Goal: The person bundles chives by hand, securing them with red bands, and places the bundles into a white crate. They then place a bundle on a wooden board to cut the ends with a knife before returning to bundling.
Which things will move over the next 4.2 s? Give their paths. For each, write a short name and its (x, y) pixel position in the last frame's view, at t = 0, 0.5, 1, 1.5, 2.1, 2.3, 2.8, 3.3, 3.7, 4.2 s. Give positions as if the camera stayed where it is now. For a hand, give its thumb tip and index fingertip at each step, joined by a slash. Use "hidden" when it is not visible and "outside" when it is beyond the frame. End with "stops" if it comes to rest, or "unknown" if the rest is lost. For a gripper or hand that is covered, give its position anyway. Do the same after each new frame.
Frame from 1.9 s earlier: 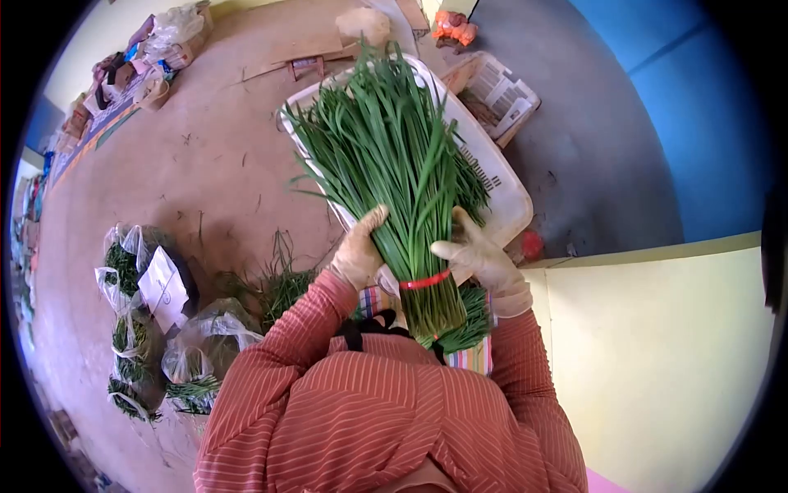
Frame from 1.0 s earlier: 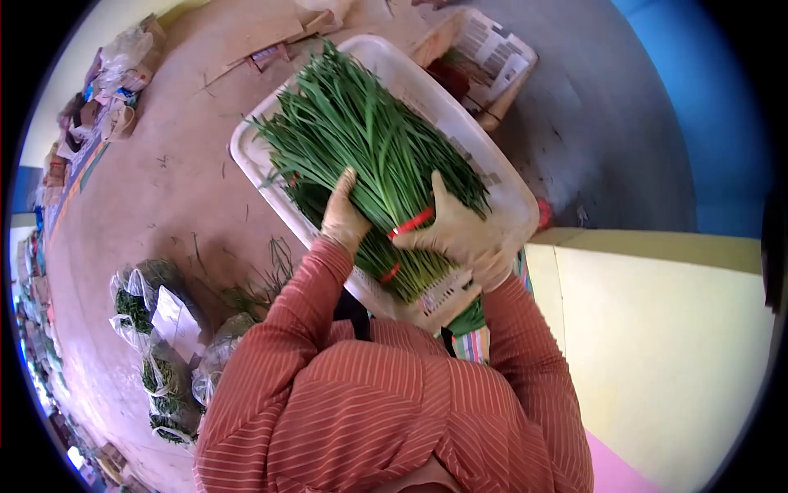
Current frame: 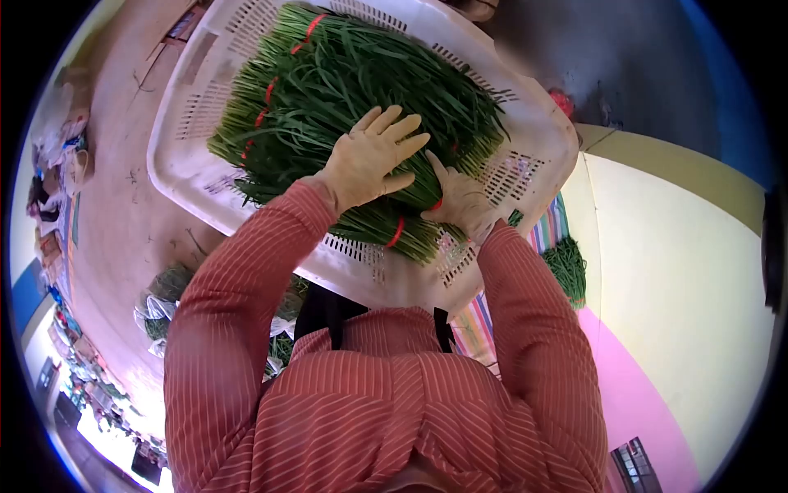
chive bundle with red band: (363, 142) (381, 149) (365, 173) (356, 157) (355, 168) (354, 173) (343, 173) (360, 179) (367, 178) (362, 159)
left hand: (407, 170)/(418, 140) (404, 228)/(417, 214) (399, 261)/(422, 244) (402, 233)/(429, 203) (385, 241)/(409, 225) (390, 250)/(402, 240) (392, 204)/(415, 169) (386, 194)/(405, 156) (385, 192)/(409, 155) (436, 214)/(451, 176)
right hand: (426, 219)/(433, 151) (427, 215)/(433, 148) (413, 235)/(413, 167) (410, 233)/(412, 171) (410, 232)/(416, 169) (413, 230)/(416, 167) (408, 226)/(422, 170) (409, 186)/(426, 180) (413, 182)/(432, 194) (481, 318)/(494, 299)

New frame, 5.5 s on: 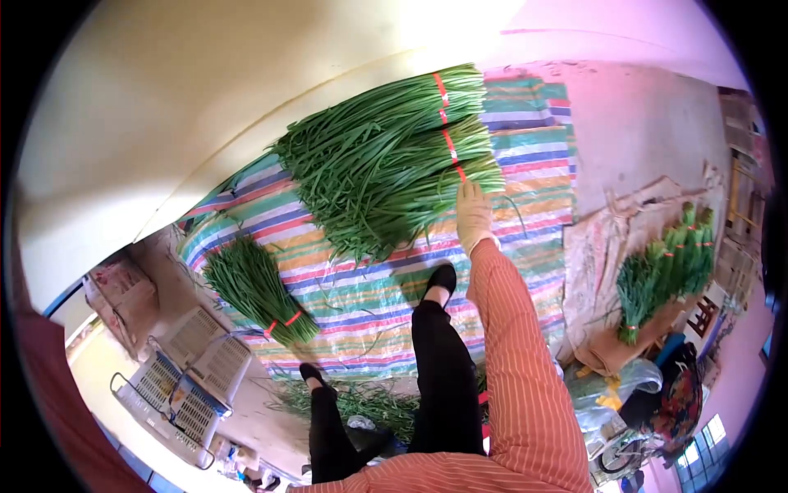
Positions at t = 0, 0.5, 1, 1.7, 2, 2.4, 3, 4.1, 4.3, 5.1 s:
chive bundle with red band: (412, 203) (422, 203) (336, 489) outside outside outside outside outside outside outside
right hand: (464, 214)/(463, 199) (463, 205)/(463, 201) (439, 438)/(444, 438) unknown

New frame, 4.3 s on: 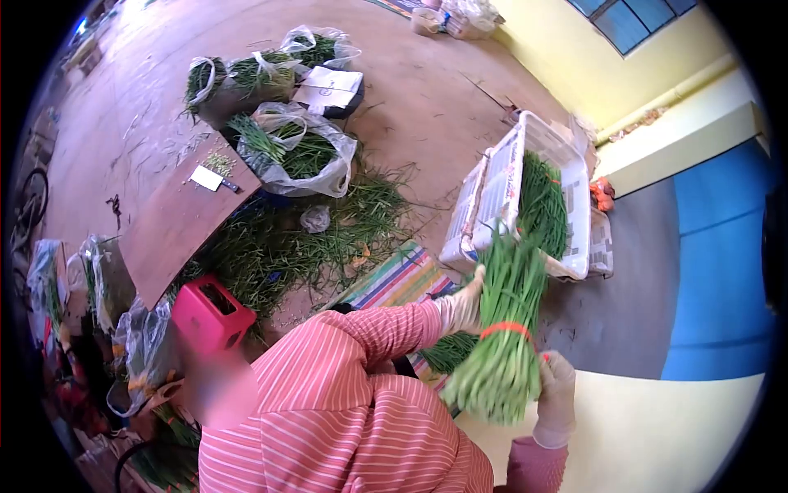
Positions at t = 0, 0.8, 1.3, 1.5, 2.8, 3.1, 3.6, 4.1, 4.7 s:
chive bundle with red band: (507, 308) (576, 339) (570, 269) (574, 285) (538, 269) (539, 201) (524, 169) (537, 176) (582, 196)
left hand: (480, 263)/(519, 289) (582, 366)/(591, 304) (577, 310)/(584, 258) (573, 318)/(586, 271) (490, 255)/(524, 270) (529, 185)/(549, 212) (507, 155)/(521, 178) (529, 167)/(537, 178) (551, 194)/(544, 199)
right hand: (539, 353)/(535, 367) (613, 328)/(618, 339) (616, 309)/(607, 306) (609, 300)/(597, 304) (532, 301)/(545, 258) (532, 282)/(551, 236) (497, 251)/(550, 225) (527, 225)/(553, 219) (567, 222)/(584, 225)

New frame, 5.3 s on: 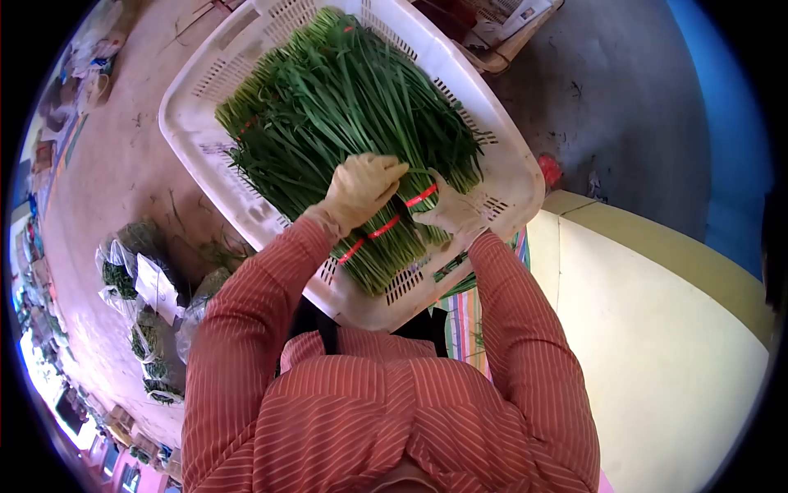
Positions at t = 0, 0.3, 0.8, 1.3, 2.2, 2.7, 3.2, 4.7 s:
chive bundle with red band: (382, 133) (382, 144) (372, 153) (375, 154) (375, 152) (378, 155) stops
left hand: (395, 183)/(403, 166) (415, 167)/(437, 146) (393, 178)/(409, 158) (406, 193)/(414, 172) (401, 177)/(404, 171) (401, 171)/(400, 169) (353, 92)/(358, 67) (371, 243)/(391, 229)
right hand: (415, 219)/(432, 168) (424, 219)/(433, 171) (405, 228)/(422, 191) (424, 193)/(435, 188) (419, 213)/(428, 200) (431, 214)/(436, 196) (424, 225)/(436, 195) (404, 218)/(404, 208)

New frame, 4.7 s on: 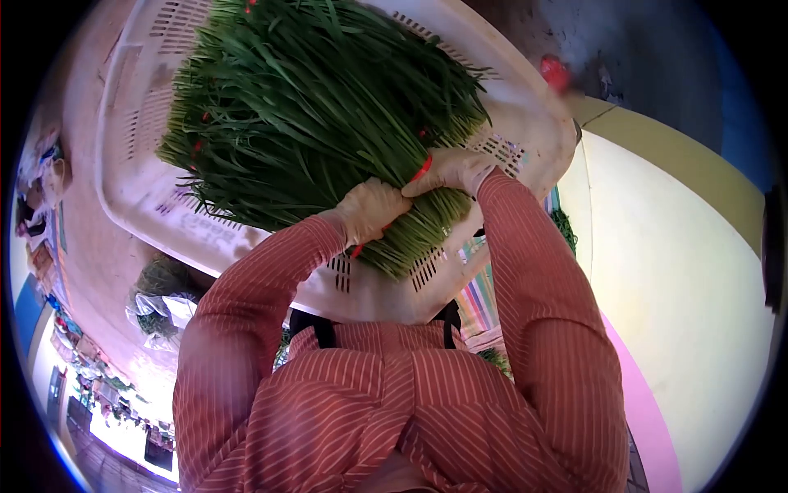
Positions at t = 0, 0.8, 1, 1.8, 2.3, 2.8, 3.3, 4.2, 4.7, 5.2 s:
chive bundle with red band: (359, 129) (348, 140) (344, 141) (331, 153) (314, 130) (314, 130) (314, 130) hidden hidden hidden
left hand: (378, 230)/(395, 207) (387, 145)/(380, 105) (379, 152)/(369, 115) (379, 137)/(373, 109) (328, 120)/(320, 78) (328, 120)/(313, 88) (325, 117)/(318, 79) (483, 230)/(476, 185) (588, 276)/(616, 263) (659, 339)/(668, 351)
right hand: (406, 198)/(404, 177) (405, 209)/(424, 185) (399, 208)/(414, 182) (368, 214)/(389, 134) (362, 204)/(385, 129) (259, 45)/(265, 43) unknown

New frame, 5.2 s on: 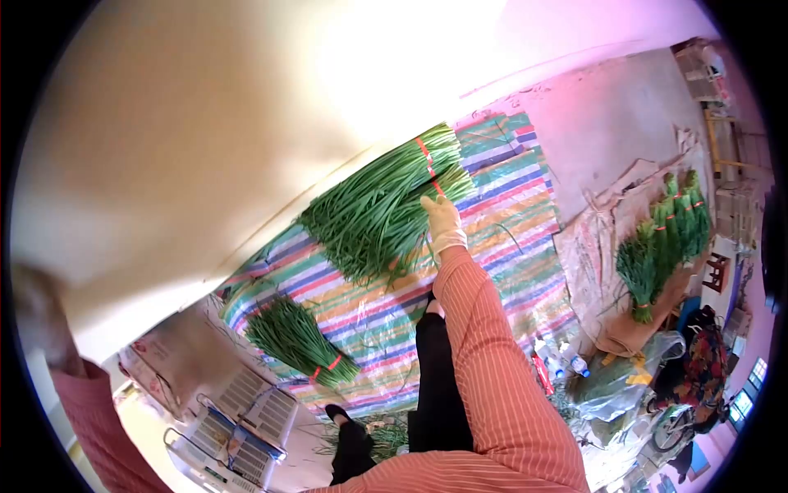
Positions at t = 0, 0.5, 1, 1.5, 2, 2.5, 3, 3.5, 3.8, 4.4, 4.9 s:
chive bundle with red band: (384, 182) (390, 173) (390, 184) (284, 359) outside outside outside outside outside outside outside
right hand: (421, 201)/(433, 198) (419, 142)/(434, 158) (419, 165)/(422, 161) (324, 401)/(310, 357) outside outside outside outside outside outside outside

